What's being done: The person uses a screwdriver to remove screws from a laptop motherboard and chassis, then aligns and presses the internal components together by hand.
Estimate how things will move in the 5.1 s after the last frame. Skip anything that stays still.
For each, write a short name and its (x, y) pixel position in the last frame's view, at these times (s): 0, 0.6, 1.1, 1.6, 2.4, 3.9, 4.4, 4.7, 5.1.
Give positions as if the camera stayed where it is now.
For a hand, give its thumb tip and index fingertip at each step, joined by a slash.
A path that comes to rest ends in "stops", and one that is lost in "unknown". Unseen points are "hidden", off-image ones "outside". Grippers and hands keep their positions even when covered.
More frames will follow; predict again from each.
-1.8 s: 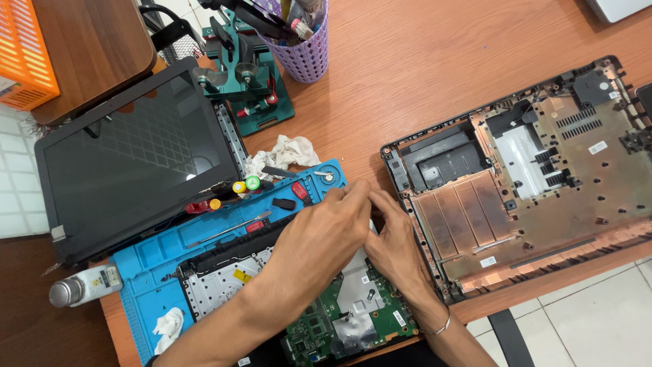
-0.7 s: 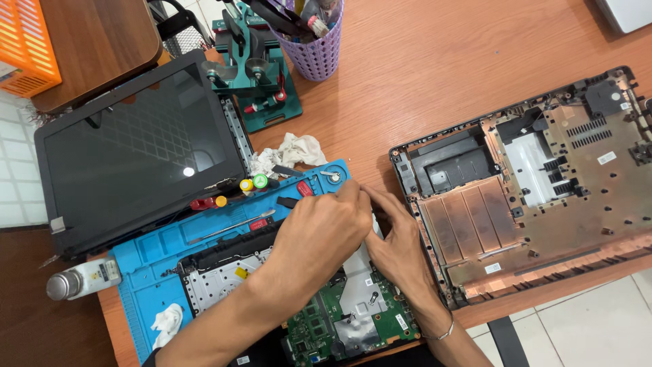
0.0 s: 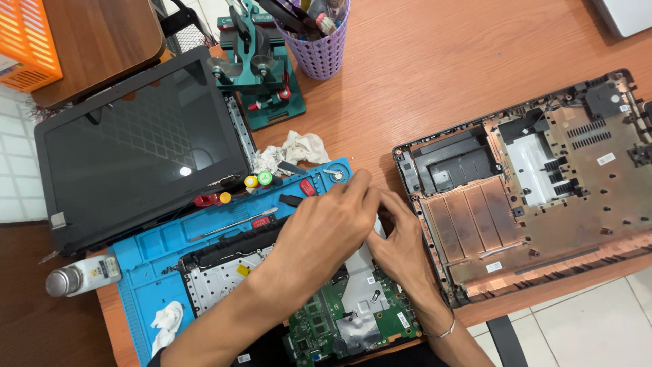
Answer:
left hand: (344, 219)/(356, 201) (335, 224)/(344, 205) (347, 212)/(348, 202) (337, 213)/(344, 198) (341, 223)/(347, 208) (351, 232)/(360, 215) (353, 232)/(360, 215) (347, 225)/(349, 213) (348, 225)/(347, 213)

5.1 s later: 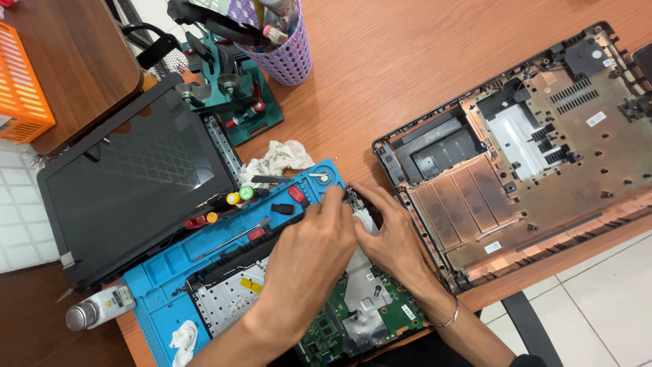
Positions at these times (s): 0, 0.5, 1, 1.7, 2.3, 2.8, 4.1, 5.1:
left hand: (334, 229)/(331, 218) (336, 234)/(340, 219) (343, 222)/(326, 222) (336, 229)/(336, 219) (339, 227)/(331, 224) (347, 231)/(348, 218) (344, 235)/(345, 224) (340, 236)/(342, 216)

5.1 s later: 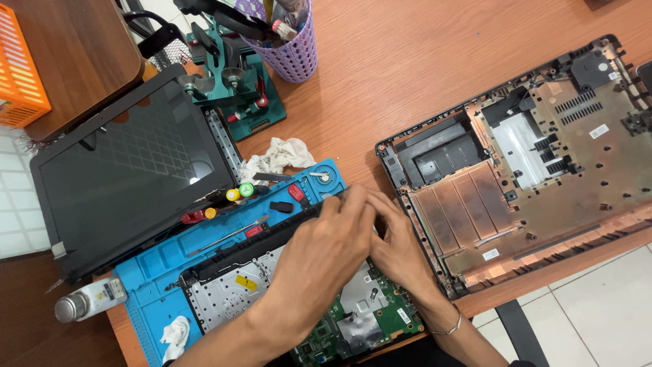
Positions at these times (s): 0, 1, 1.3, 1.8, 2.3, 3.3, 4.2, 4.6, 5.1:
left hand: (340, 234)/(343, 215) (344, 242)/(347, 226) (345, 242)/(350, 224) (316, 246)/(333, 218) (319, 244)/(333, 221) (323, 243)/(335, 217) (341, 232)/(346, 206) (340, 234)/(345, 215) (340, 228)/(339, 206)

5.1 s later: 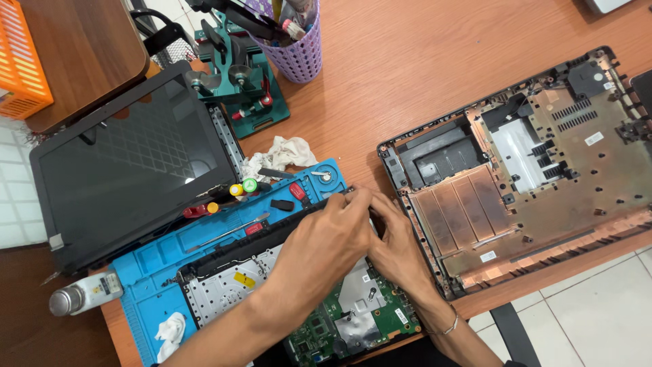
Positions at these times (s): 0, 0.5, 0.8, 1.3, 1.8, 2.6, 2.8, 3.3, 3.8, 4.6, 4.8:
lime-green screwdriver: hidden hidden hidden hidden hidden (133, 328) (125, 353) outside outside (131, 337) (129, 330)
left hand: (344, 225)/(343, 204) (345, 232)/(346, 209) (342, 236)/(345, 210) (334, 235)/(331, 223) (319, 236)/(321, 227) (124, 341)/(128, 340) (114, 366)/(116, 361) outside outside (120, 351)/(126, 344) (117, 343)/(124, 338)
right hand: (357, 222)/(355, 193) (362, 222)/(358, 184) (360, 220)/(357, 184) (361, 219)/(358, 185) (358, 219)/(356, 185) (318, 248)/(320, 202) (280, 265)/(266, 221) (238, 291)/(215, 254) (220, 304)/(199, 267) (198, 307)/(172, 273) (191, 306)/(166, 276)

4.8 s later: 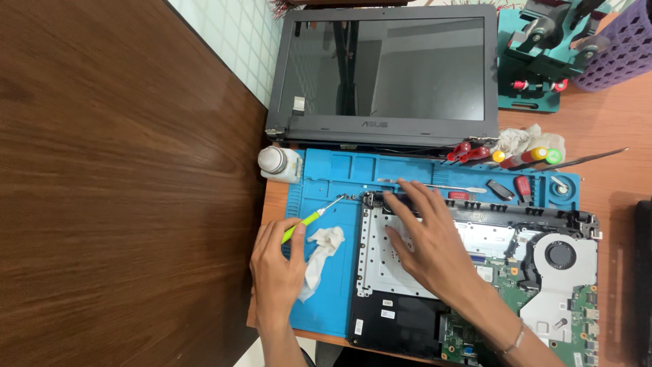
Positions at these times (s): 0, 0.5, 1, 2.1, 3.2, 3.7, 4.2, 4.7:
lime-green screwdriver: (310, 219) (309, 223) (299, 229) (304, 226) (300, 223) (324, 211) (458, 186) (525, 165)
left hand: (300, 225)/(298, 223) (300, 228)/(297, 225) (286, 236)/(285, 233) (291, 233)/(290, 230) (288, 231)/(287, 226) (324, 215)/(317, 216) (478, 190)/(476, 181) (552, 164)/(547, 156)
right hand: (388, 234)/(388, 194) (349, 226)/(340, 197) (349, 226)/(341, 195) (350, 225)/(339, 196) (354, 223)/(347, 188) (400, 228)/(404, 189) (500, 231)/(514, 193) (536, 225)/(554, 189)

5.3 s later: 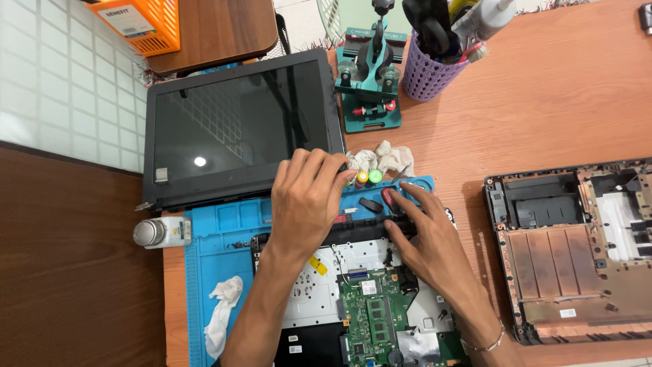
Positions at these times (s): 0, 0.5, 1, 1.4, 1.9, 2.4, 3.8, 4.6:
laptop chassis with green motherboard: (361, 300) (361, 300) (361, 300) (361, 300) (365, 292) (362, 310) (354, 321) (349, 324)
left hand: (353, 173)/(345, 163) (356, 175)/(347, 164) (317, 199)/(308, 173) (252, 279)/(243, 262) (251, 282)/(244, 269) (263, 279)/(252, 289) (240, 250)/(245, 238) (259, 245)/(252, 248)
right hand: (386, 225)/(393, 190) (405, 224)/(409, 190) (414, 228)/(418, 194) (423, 236)/(431, 201) (433, 236)/(456, 203) (427, 247)/(454, 209) (426, 270)/(440, 230) (414, 264)/(428, 224)

